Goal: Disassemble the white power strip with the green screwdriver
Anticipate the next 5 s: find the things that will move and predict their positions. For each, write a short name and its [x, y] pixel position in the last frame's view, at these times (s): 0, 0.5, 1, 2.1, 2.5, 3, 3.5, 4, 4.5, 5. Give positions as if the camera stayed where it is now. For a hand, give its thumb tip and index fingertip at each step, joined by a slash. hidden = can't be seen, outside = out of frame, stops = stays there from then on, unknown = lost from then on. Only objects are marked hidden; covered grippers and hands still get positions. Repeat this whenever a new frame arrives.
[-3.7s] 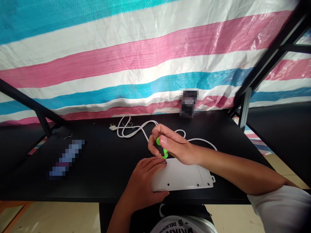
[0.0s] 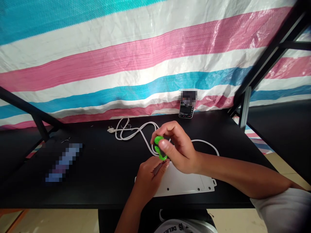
green and black screwdriver: [162, 150] [163, 144] [161, 155] [166, 152] [168, 151] [168, 148] [167, 150] [163, 162] [169, 150] [168, 156]
left hand: [167, 163]/[169, 168] [166, 163]/[167, 168] [164, 167]/[169, 162] [164, 166]/[168, 166] [162, 168]/[169, 161] [162, 169]/[168, 166] stops
right hand: [159, 147]/[160, 138] [155, 149]/[151, 140] [157, 149]/[156, 149] [161, 132]/[157, 150] [162, 132]/[161, 149] [165, 130]/[163, 146] [163, 134]/[162, 148] [159, 150]/[157, 161] [162, 144]/[163, 152] [163, 137]/[169, 147]

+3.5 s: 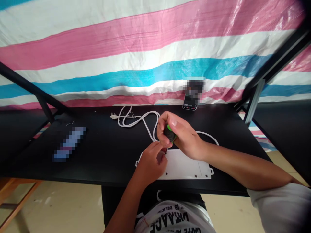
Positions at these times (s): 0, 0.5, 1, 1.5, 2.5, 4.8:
green and black screwdriver: [170, 135] [166, 144] [172, 134] [171, 140] [176, 134] [173, 156]
left hand: [162, 155]/[169, 151] [162, 156]/[167, 152] [162, 155]/[168, 152] [162, 156]/[169, 152] [165, 153]/[170, 150] [161, 162]/[165, 160]
right hand: [168, 118]/[164, 133] [162, 131]/[159, 144] [166, 127]/[165, 136] [168, 120]/[172, 132] [168, 116]/[173, 129] [156, 162]/[169, 163]

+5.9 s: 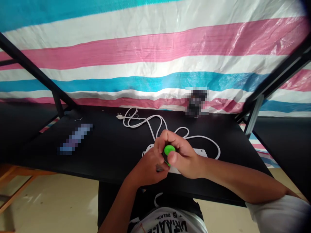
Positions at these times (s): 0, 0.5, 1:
green and black screwdriver: [169, 155] [174, 150] [172, 149]
right hand: [167, 155]/[162, 153] [174, 151]/[169, 148] [176, 140]/[167, 151]

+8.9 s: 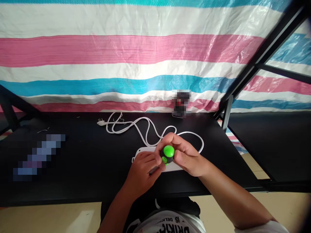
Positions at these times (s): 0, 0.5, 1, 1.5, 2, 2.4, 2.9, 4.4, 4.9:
green and black screwdriver: [167, 155] [171, 147] [170, 149] [175, 146] [179, 144] [177, 151] [170, 150] [171, 154] [171, 151]
right hand: [175, 154]/[164, 151] [179, 144]/[161, 141] [180, 144]/[159, 144] [191, 137]/[169, 143] [193, 132]/[173, 141] [191, 146]/[172, 146] [179, 147]/[165, 148] [180, 154]/[167, 150] [182, 144]/[162, 149]

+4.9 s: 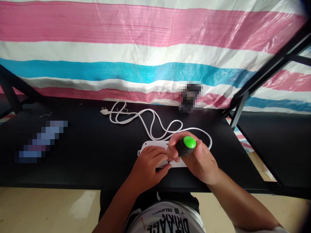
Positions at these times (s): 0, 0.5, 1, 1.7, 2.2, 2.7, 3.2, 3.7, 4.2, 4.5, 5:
green and black screwdriver: [183, 148] [185, 143] [192, 139] [187, 144] [186, 149] [186, 145] [183, 145] [178, 146] [181, 146] [181, 145] [188, 141]
right hand: [198, 141]/[172, 144] [199, 135]/[175, 142] [209, 127]/[182, 138] [204, 140]/[178, 142] [199, 144]/[175, 147] [197, 146]/[181, 140] [187, 149]/[179, 138] [187, 145]/[172, 140] [191, 144]/[174, 140] [191, 144]/[174, 142] [200, 138]/[182, 134]

